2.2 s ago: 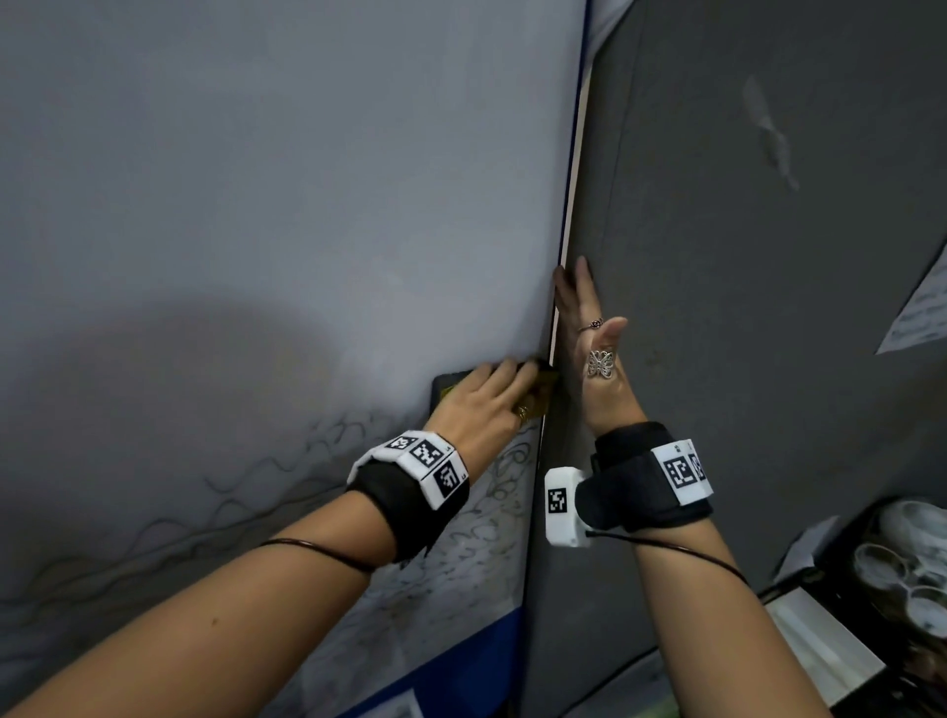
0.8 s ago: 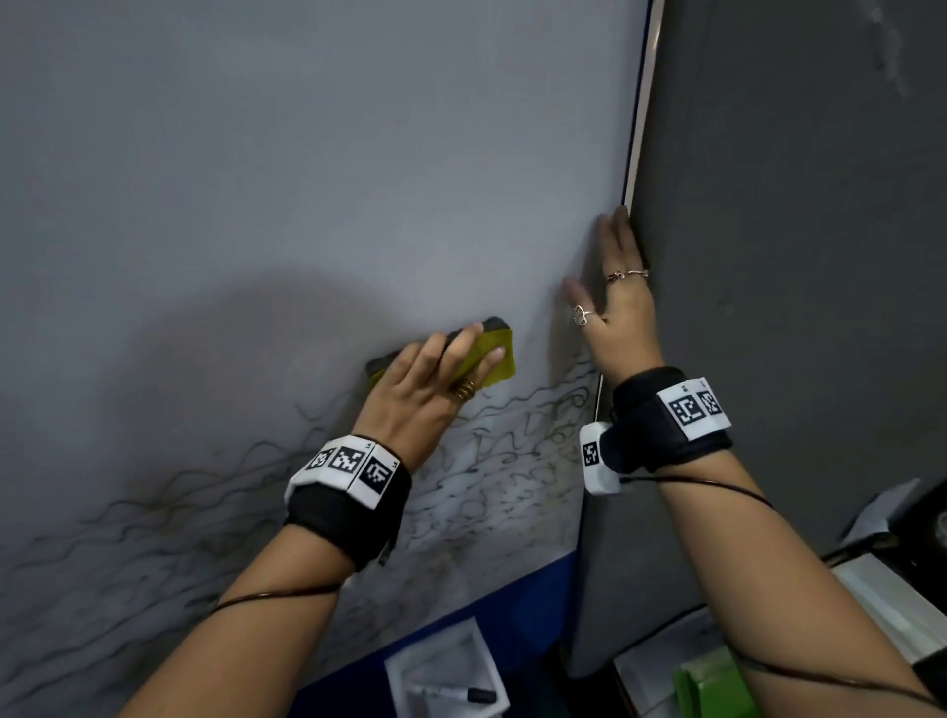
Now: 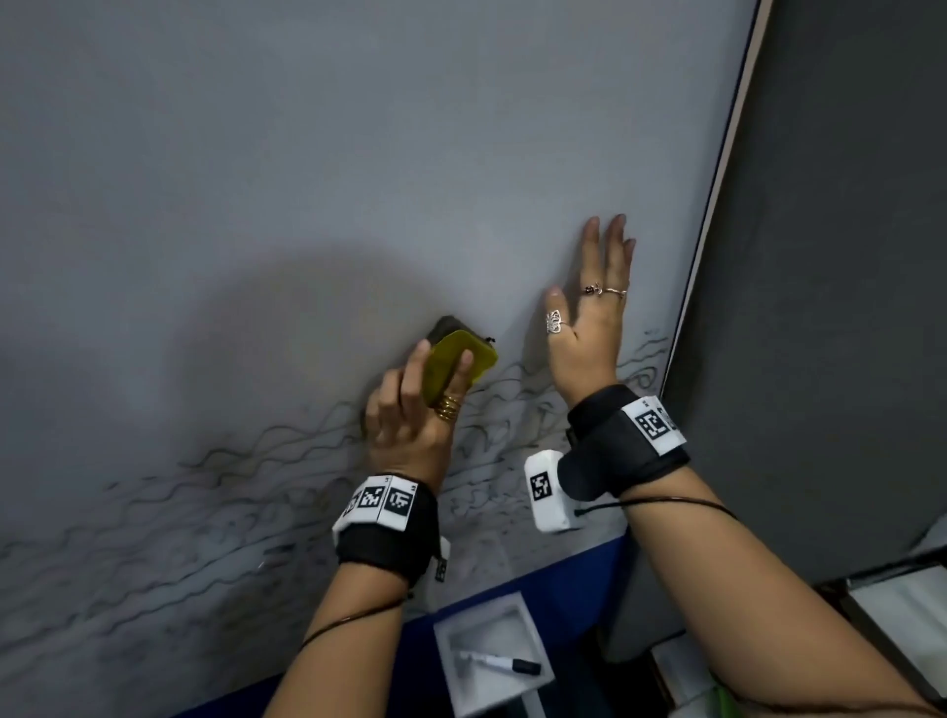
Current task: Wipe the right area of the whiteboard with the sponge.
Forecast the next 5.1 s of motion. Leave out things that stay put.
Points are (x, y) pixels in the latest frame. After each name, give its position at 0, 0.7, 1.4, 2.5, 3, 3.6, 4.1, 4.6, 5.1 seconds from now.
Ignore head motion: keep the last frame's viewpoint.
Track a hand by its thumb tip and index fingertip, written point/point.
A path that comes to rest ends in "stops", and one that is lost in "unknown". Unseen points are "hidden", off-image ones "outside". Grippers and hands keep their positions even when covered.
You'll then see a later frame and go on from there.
yellow and gray sponge eraser: (441, 372) (353, 407) (50, 507) outside outside outside outside outside outside
left hand: (449, 373)/(474, 338) (366, 417)/(343, 370) (119, 491)/(6, 492) outside outside outside outside outside outside
right hand: (555, 287)/(592, 225) (421, 335)/(427, 264) (294, 408)/(266, 326) outside outside outside outside outside outside

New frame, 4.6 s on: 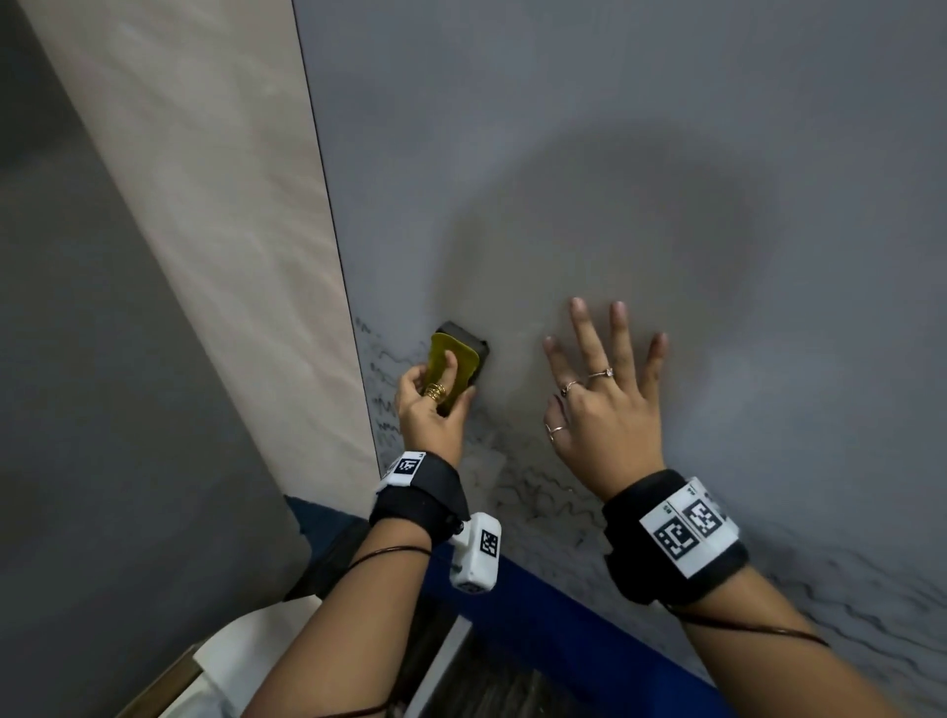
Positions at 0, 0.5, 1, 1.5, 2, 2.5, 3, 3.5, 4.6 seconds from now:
yellow and gray sponge eraser: (450, 367) (445, 372) (372, 352) (348, 354) (408, 360) (431, 394) (392, 429) (400, 383) (404, 413)
left hand: (472, 390)/(457, 353) (461, 394)/(447, 347) (390, 356)/(374, 354) (366, 357)/(349, 363) (422, 380)/(401, 355) (435, 409)/(416, 384) (387, 443)/(392, 399) (338, 294)/(361, 285) (346, 318)/(365, 325)
right hand: (560, 398)/(553, 334) (497, 403)/(496, 333) (504, 398)/(503, 326) (458, 376)/(457, 304) (457, 369)/(457, 309) (457, 369)/(448, 317) (423, 462)/(400, 398) (425, 447)/(401, 396) (433, 469)/(418, 438)

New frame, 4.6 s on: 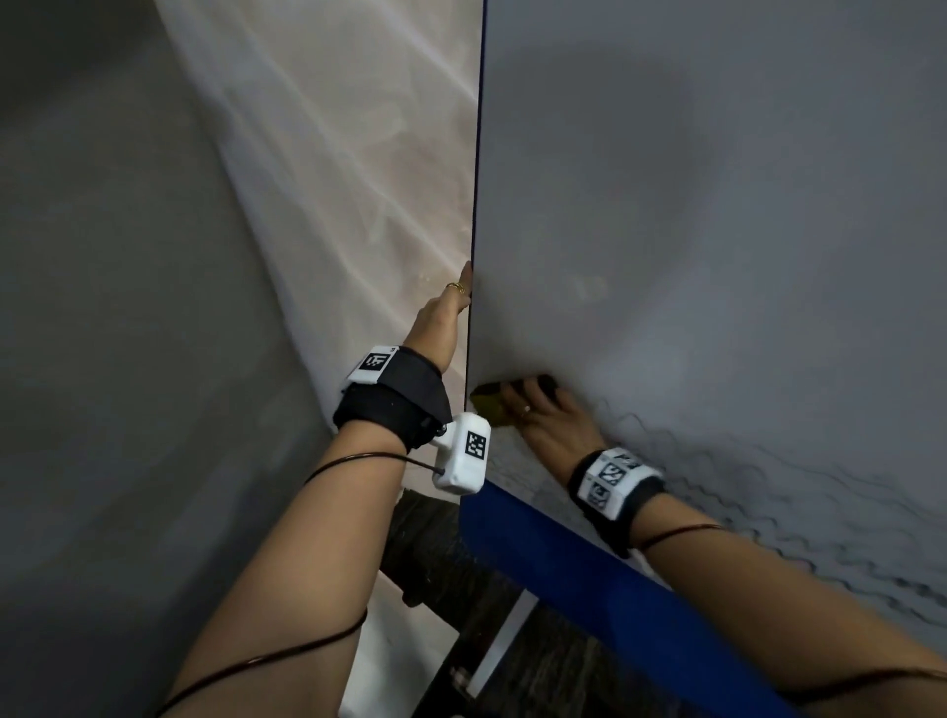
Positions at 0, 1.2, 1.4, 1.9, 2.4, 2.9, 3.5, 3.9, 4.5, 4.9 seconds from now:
yellow and gray sponge eraser: (515, 401) (662, 429) (673, 468) (764, 478) (810, 508) (887, 524) outside outside outside outside
left hand: (469, 292)/(479, 300) (570, 397)/(645, 324) (570, 409)/(653, 331) (613, 412)/(660, 324) (758, 472)/(824, 394) (793, 477)/(845, 386) (938, 535)/outside (940, 545)/outside outside outside
right hand: (551, 465)/(532, 430) (701, 446)/(659, 420) (703, 474)/(662, 451) (808, 494)/(758, 463) (854, 524)/(788, 489) outside/(878, 504) outside outside outside outside

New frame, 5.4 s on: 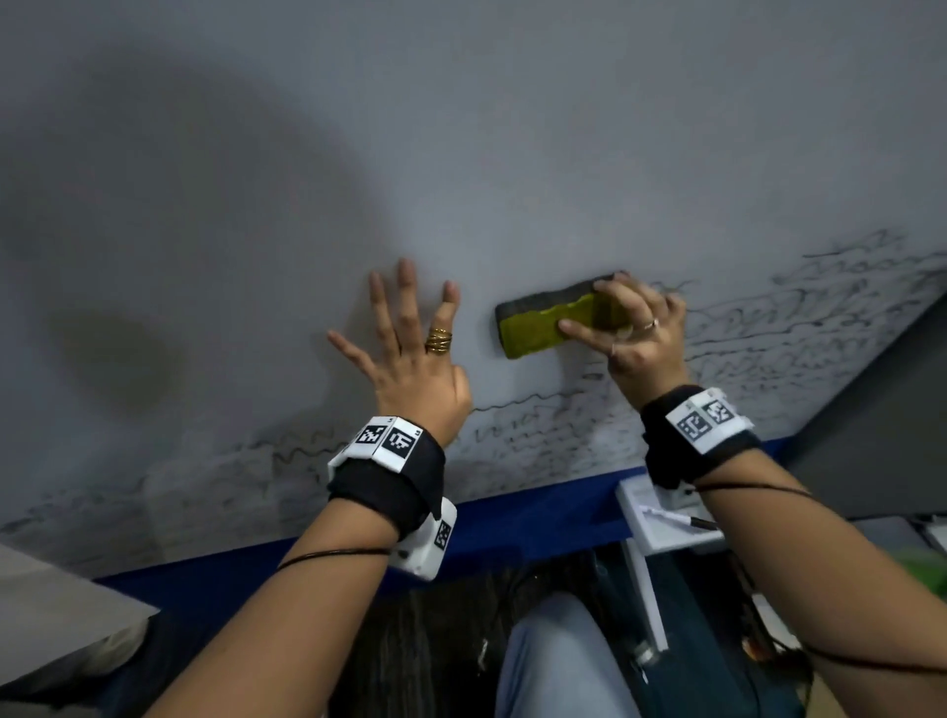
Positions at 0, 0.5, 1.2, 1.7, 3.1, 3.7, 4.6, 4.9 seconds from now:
yellow and gray sponge eraser: (562, 314) (587, 315) (625, 314) (640, 320) (784, 267) (805, 289) (820, 280) (856, 232)
left hand: (443, 374)/(452, 280) (480, 372)/(478, 287) (583, 308)/(581, 258) (610, 289)/(575, 259) (744, 276)/(742, 221) (795, 294)/(801, 244) (821, 287)/(875, 258) (848, 244)/(912, 208)
right hand: (600, 304)/(562, 305) (633, 306)/(584, 305) (664, 313)/(624, 307) (668, 335)/(632, 322) (797, 299)/(784, 272) (809, 301)/(801, 281) outside outside

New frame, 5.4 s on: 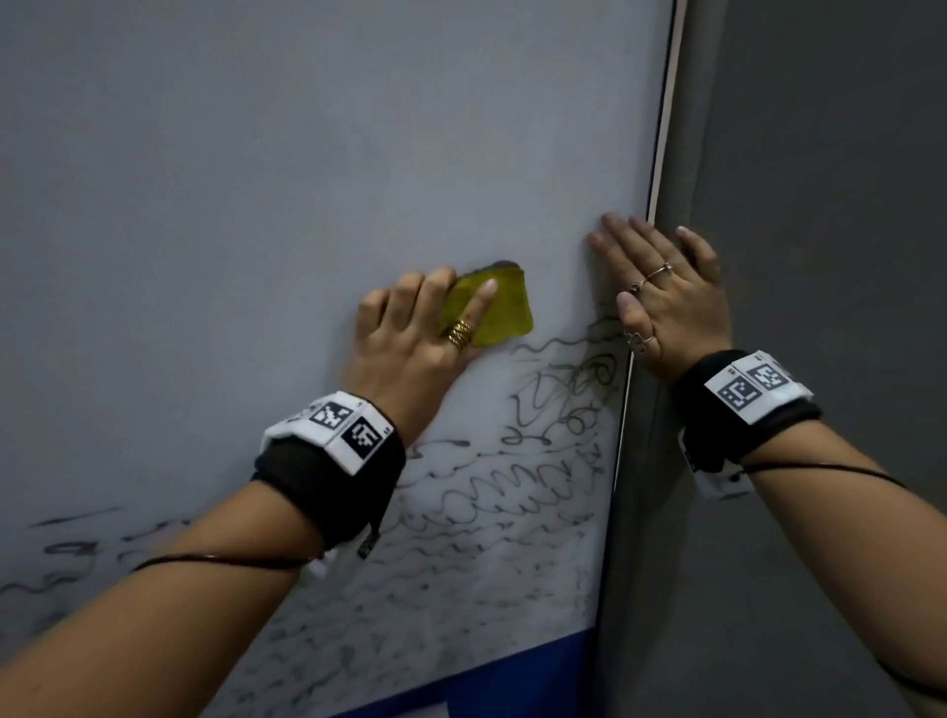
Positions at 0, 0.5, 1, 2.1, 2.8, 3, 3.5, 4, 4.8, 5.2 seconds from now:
yellow and gray sponge eraser: (451, 312) (531, 298) (576, 330) (569, 422) (542, 453) (522, 386) (528, 390) (580, 408) (463, 426) (436, 433)
left hand: (481, 331)/(481, 277) (575, 319)/(569, 267) (586, 351)/(611, 299) (567, 431)/(602, 391) (543, 467)/(581, 429) (536, 402)/(554, 355) (540, 410)/(557, 372) (595, 429)/(618, 391) (462, 443)/(498, 399) (440, 455)/(470, 410)
right hand: (624, 282)/(603, 225) (674, 248)/(659, 199) (685, 247)/(713, 185) (664, 276)/(703, 203) (662, 284)/(707, 198) (665, 282)/(706, 198) (668, 286)/(708, 199) (668, 287)/(706, 200) (547, 339)/(555, 276) (552, 341)/(560, 279)

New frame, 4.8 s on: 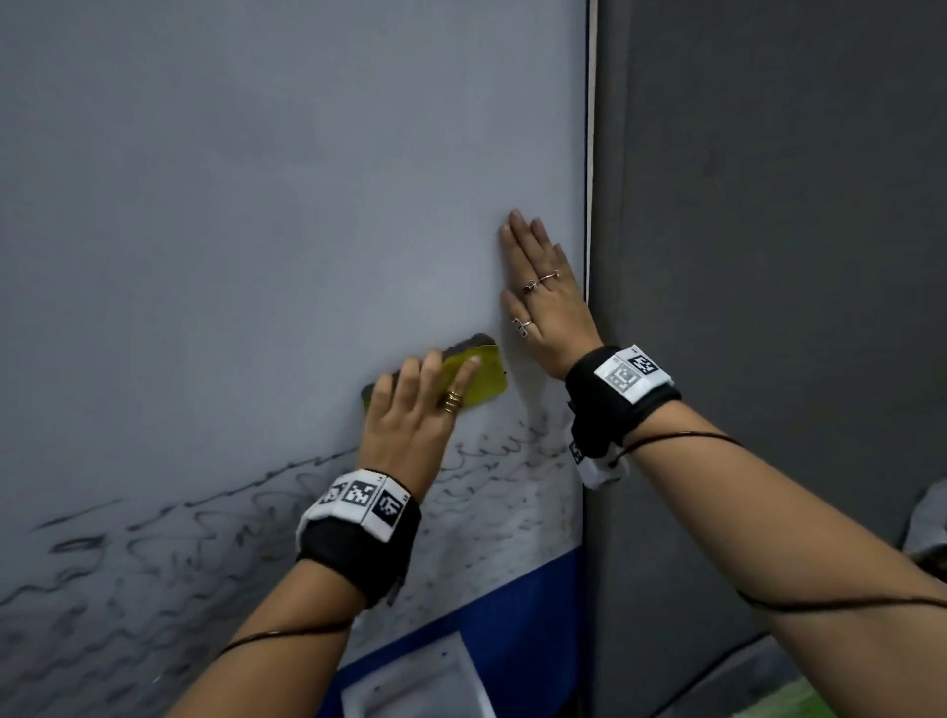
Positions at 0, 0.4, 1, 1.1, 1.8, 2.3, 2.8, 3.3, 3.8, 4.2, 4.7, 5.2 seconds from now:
yellow and gray sponge eraser: (438, 380) (414, 391) (372, 454) (345, 417) (317, 403) (277, 427) (214, 530) (131, 554) (66, 586) (9, 630) outside outside
left hand: (440, 397)/(468, 351) (421, 412)/(443, 364) (362, 455)/(407, 419) (352, 429)/(377, 387) (164, 383)/(155, 320) (120, 435)/(116, 362) outside outside outside outside outside outside
right hand: (506, 289)/(506, 228) (511, 290)/(511, 231) (485, 300)/(504, 230) (482, 298)/(499, 232) (360, 409)/(297, 392) (316, 447)/(256, 420) (260, 518)/(192, 518) (169, 543)/(106, 544) (81, 578)/(33, 582) (18, 625)/outside outside outside

